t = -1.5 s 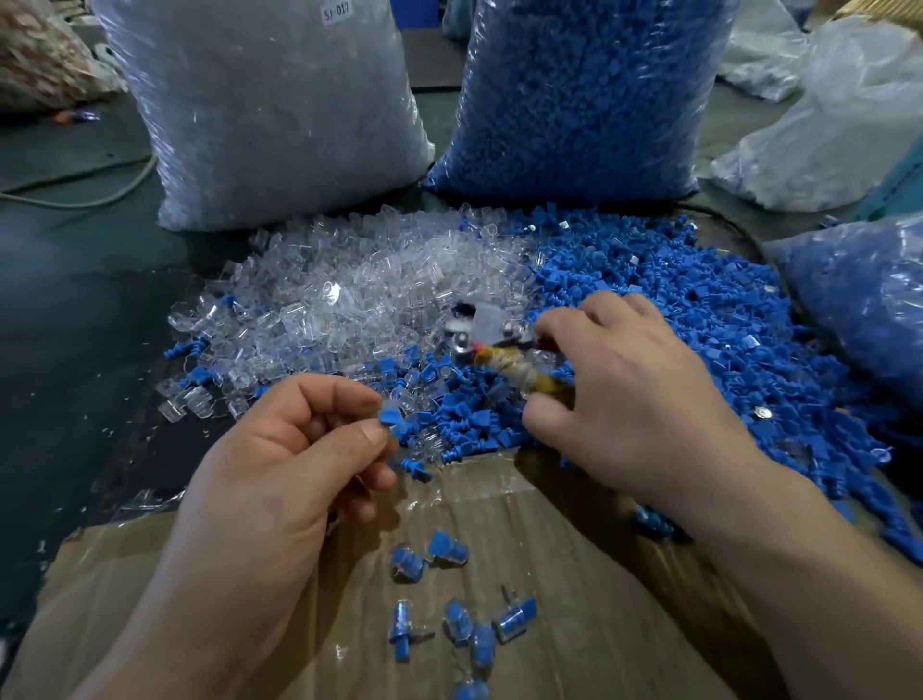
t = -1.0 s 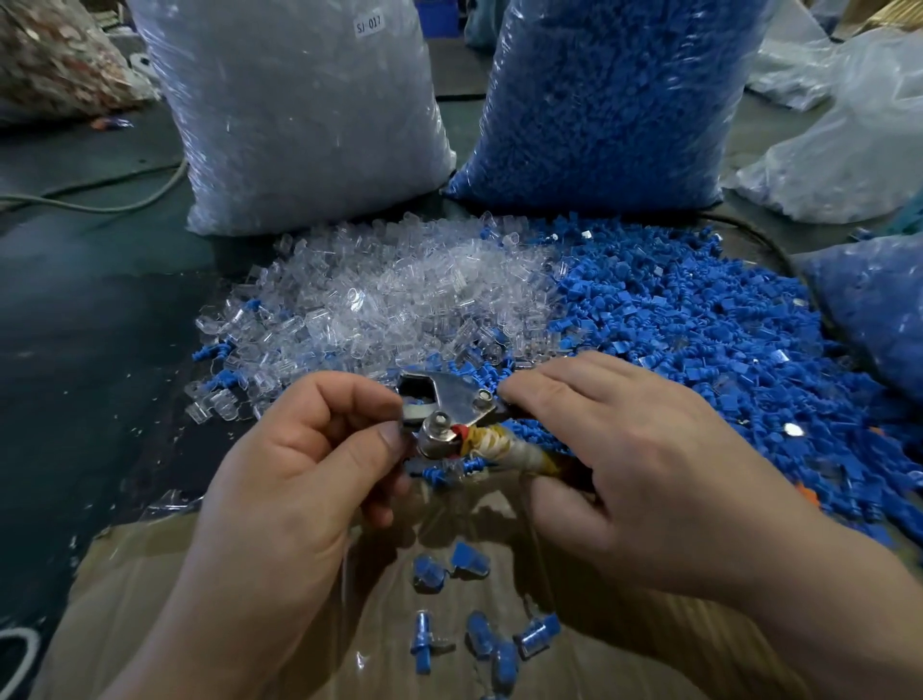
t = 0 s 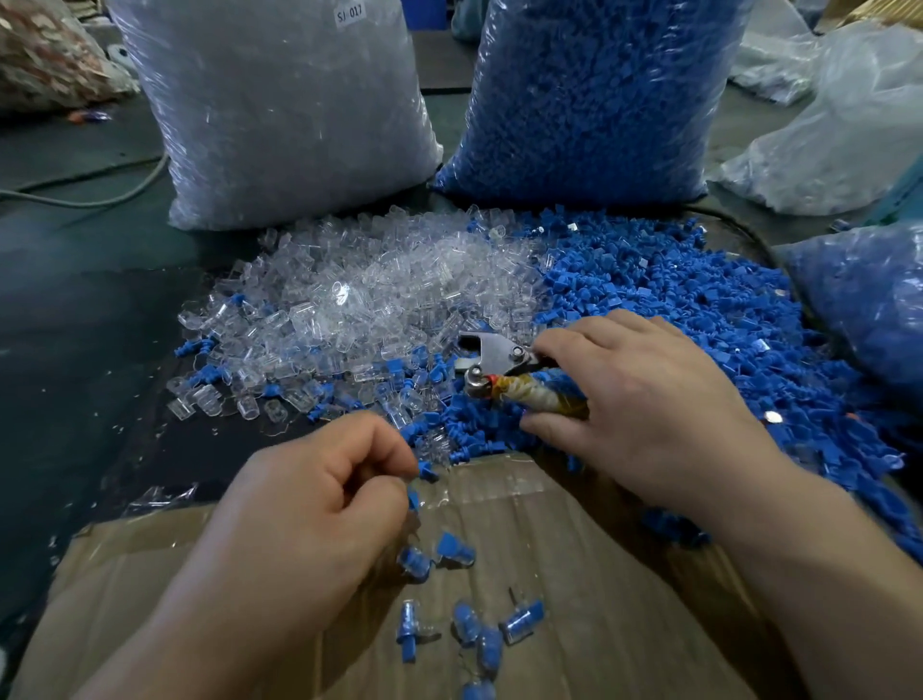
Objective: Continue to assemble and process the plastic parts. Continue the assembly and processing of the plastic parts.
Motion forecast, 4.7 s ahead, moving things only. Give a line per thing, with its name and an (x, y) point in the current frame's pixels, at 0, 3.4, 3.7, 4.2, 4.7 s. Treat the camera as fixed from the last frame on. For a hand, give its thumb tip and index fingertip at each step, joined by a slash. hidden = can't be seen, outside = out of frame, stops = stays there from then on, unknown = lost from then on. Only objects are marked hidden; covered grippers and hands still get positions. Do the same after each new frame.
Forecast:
pliers with red and yellow taped handles: (522, 385) (583, 383) stops
left hand: (406, 486)/(432, 462) (324, 476)/(307, 412) (352, 452)/(356, 424) (391, 400)/(394, 414) (409, 416)/(411, 403)
right hand: (516, 418)/(527, 342) (418, 468)/(442, 425) (465, 448)/(455, 441) (472, 417)/(467, 416) (460, 404)/(495, 411)

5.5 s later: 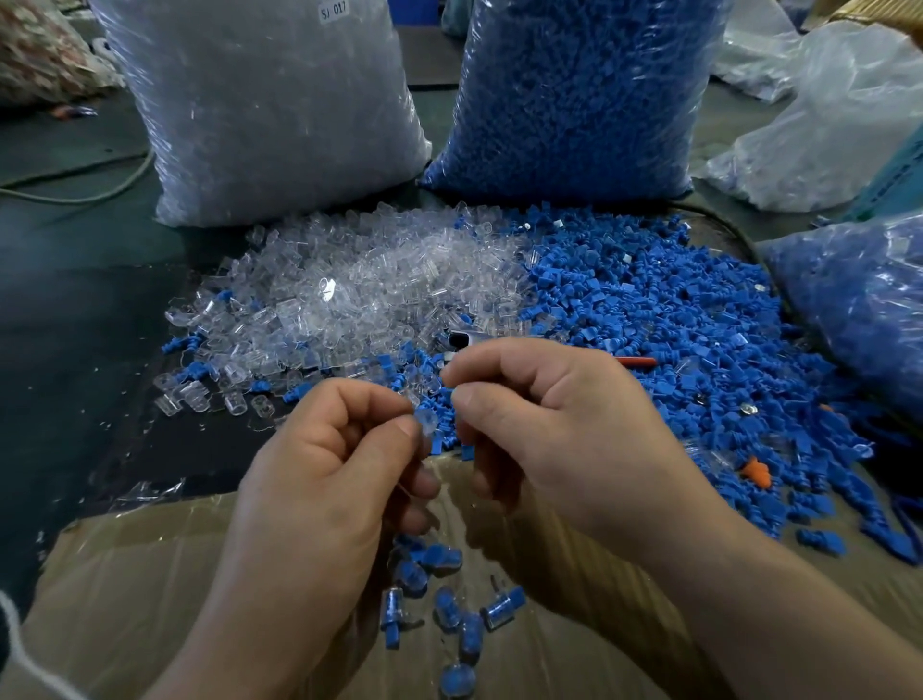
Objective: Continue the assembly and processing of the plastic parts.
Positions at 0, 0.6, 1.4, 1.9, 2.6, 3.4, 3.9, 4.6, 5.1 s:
pliers with red and yellow taped handles: (473, 341) (473, 341) (473, 341) (504, 377) (518, 314) (483, 422) (496, 384) (523, 378) (523, 378)
small blue plastic insert: hidden (457, 398) (419, 425) (402, 407) (389, 390) (395, 409) (387, 416) (436, 420) (443, 450)
small clear plastic cap: (423, 423) (426, 421) (412, 425) (394, 410) (382, 394) hidden hidden hidden hidden
left hand: (405, 423)/(414, 414) (417, 431)/(419, 416) (456, 446)/(421, 428) (404, 428)/(401, 412) (391, 415)/(387, 385) (384, 429)/(391, 403) (379, 428)/(387, 412) (437, 405)/(435, 399) (433, 440)/(432, 432)
right hand: (456, 391)/(442, 394) (464, 392)/(444, 400) (430, 414)/(412, 410) (509, 410)/(519, 329) (539, 365)/(539, 303) (500, 458)/(481, 392) (495, 418)/(511, 341) (447, 419)/(461, 435) (439, 439)/(460, 490)

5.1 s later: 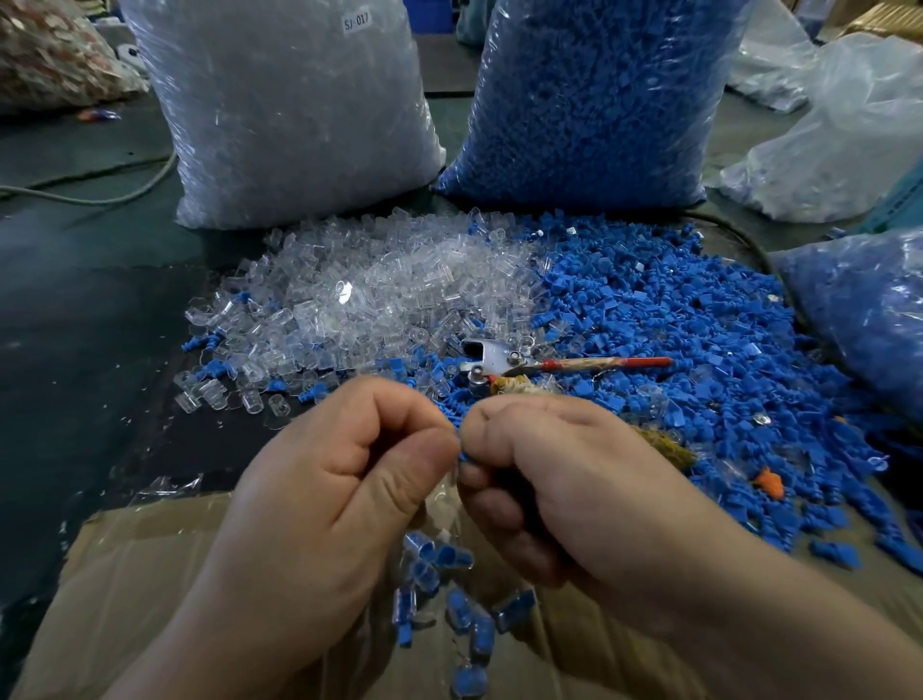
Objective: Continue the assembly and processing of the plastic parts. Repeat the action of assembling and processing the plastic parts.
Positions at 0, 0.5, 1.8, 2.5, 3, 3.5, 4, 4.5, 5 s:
small blue plastic insert: (461, 453) (465, 559) hidden hidden hidden hidden hidden hidden hidden
small blue plastic insert: hidden hidden hidden (502, 416) (459, 428) (446, 455) (454, 441) (434, 444) (426, 424)
small clear plastic cap: hidden hidden (428, 452) (442, 442) (430, 435) (430, 445) (446, 436) (427, 443) hidden
left hand: (454, 442)/(450, 435) (470, 570)/(471, 536) (418, 447)/(427, 414) (453, 473)/(437, 430) (463, 478)/(451, 394) (445, 477)/(460, 404) (452, 450)/(469, 391) (451, 470)/(468, 411) (420, 445)/(420, 421)
right hand: (457, 442)/(478, 493) (451, 549)/(477, 535) (439, 476)/(434, 471) (498, 386)/(509, 412) (461, 430)/(449, 419) (445, 470)/(435, 451) (448, 457)/(467, 454) (446, 443)/(432, 437) (497, 414)/(491, 326)

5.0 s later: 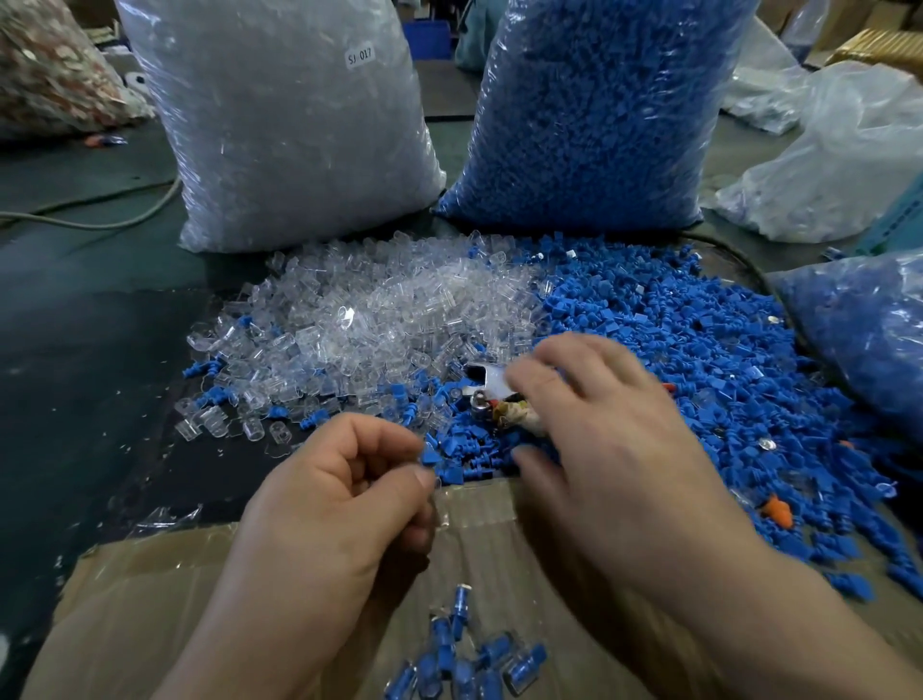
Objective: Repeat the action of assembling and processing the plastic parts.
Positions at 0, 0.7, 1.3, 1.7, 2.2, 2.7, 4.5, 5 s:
pliers with red and yellow taped handles: (509, 407) (524, 413) (482, 442) (485, 460) (485, 460) (490, 460) (552, 413) (552, 413)
small blue plastic insert: (430, 455) (420, 453) (392, 432) (396, 441) (397, 445) (401, 439) (462, 474) (447, 481)
left hand: (424, 476)/(424, 452) (412, 470)/(419, 456) (382, 446)/(391, 434) (395, 453)/(399, 438) (404, 453)/(400, 429) (401, 456)/(397, 432) (456, 474)/(454, 499) unknown
right hand: (501, 444)/(495, 354) (519, 451)/(533, 368) (503, 480)/(493, 391) (504, 496)/(487, 405) (508, 494)/(488, 426) (508, 494)/(485, 408) (468, 477)/(501, 521) (458, 480)/(493, 512)

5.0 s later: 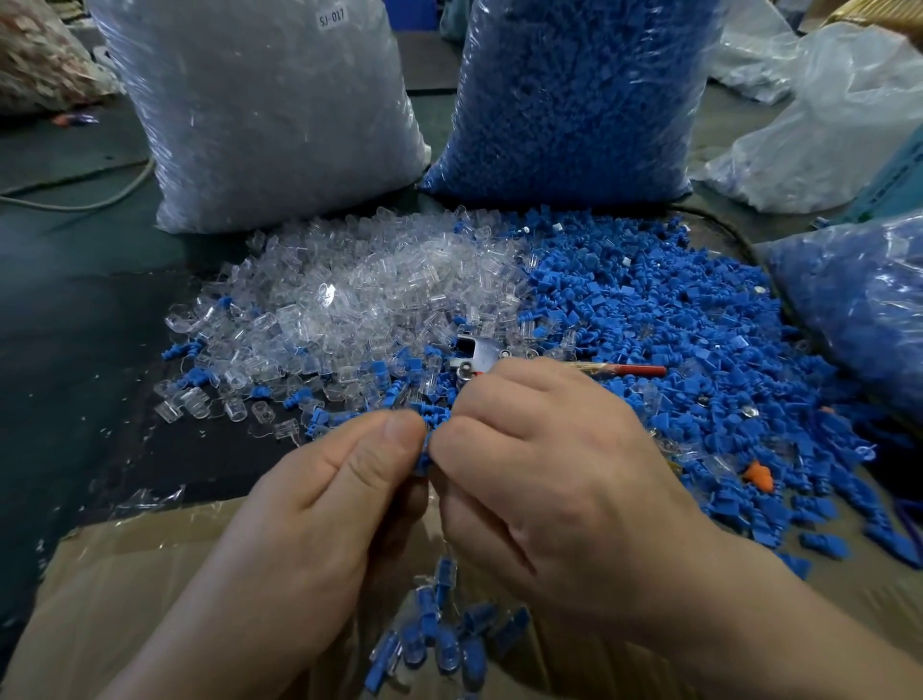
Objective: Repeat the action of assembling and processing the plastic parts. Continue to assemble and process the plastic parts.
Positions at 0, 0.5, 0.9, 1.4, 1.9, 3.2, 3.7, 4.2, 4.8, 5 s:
pliers with red and yellow taped handles: (519, 359) (519, 359) (519, 359) (519, 359) (519, 359) (519, 359) (519, 359) (519, 359) (520, 374) (532, 304)
small blue plastic insert: (425, 450) (453, 481) (457, 565) (433, 543) stops
small blue plastic insert: hidden hidden hidden hidden hidden (466, 403) (422, 436) (408, 426) (402, 422) (396, 418)
small clear plastic cap: hidden hidden hidden hidden (403, 437) (420, 422) (415, 434) (401, 430) (396, 426) (390, 422)
right hand: (435, 447)/(471, 478) (465, 471)/(496, 512) (446, 484)/(493, 455) (400, 465)/(423, 425) (437, 431)/(459, 434) (465, 407)/(446, 390) (433, 434)/(418, 425) (502, 415)/(510, 315) (526, 388)/(540, 339) (541, 343)/(553, 290)

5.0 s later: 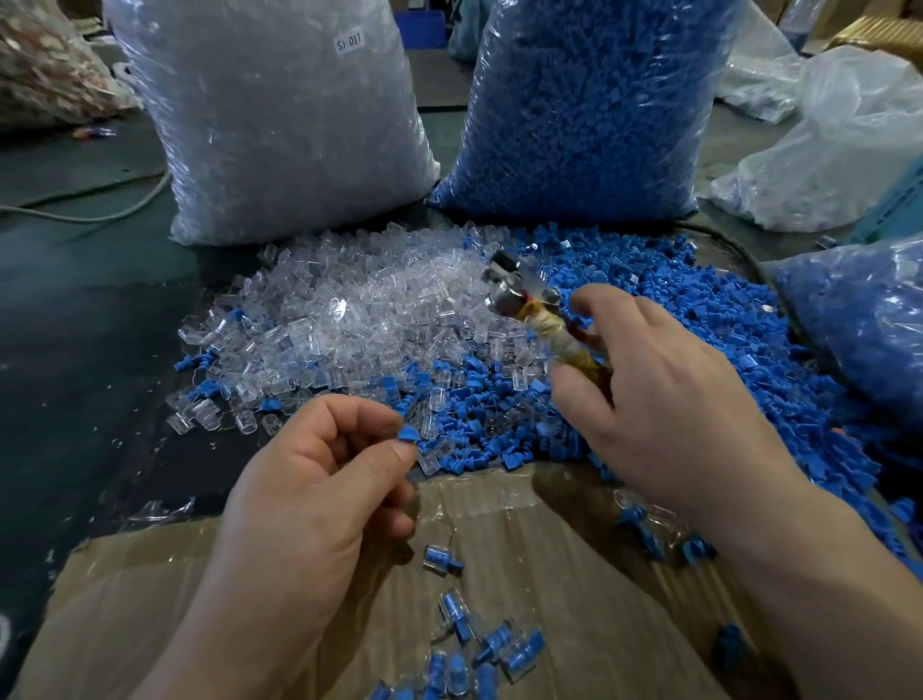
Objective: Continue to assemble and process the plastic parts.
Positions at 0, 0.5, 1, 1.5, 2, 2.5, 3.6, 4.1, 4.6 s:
pliers with red and yellow taped handles: (548, 325) (491, 441) (491, 445) (509, 411) (521, 382) stops
small blue plastic insert: (408, 433) (399, 428) (400, 422) (400, 438) (443, 462) (439, 450) (449, 457) (433, 500) (460, 595)
left hand: (412, 450)/(408, 427) (397, 451)/(401, 421) (401, 452)/(404, 417) (392, 448)/(400, 428) (442, 463)/(447, 432) (428, 438)/(425, 484) (446, 450)/(450, 493) (441, 510)/(437, 517) (445, 493)/(431, 466)
right hand: (553, 361)/(564, 308) (530, 474)/(495, 393) (523, 475)/(487, 406) (518, 440)/(517, 356) (448, 472)/(463, 459) (447, 435)/(469, 466) (452, 456)/(471, 481) (450, 468)/(484, 494) (437, 492)/(468, 466)

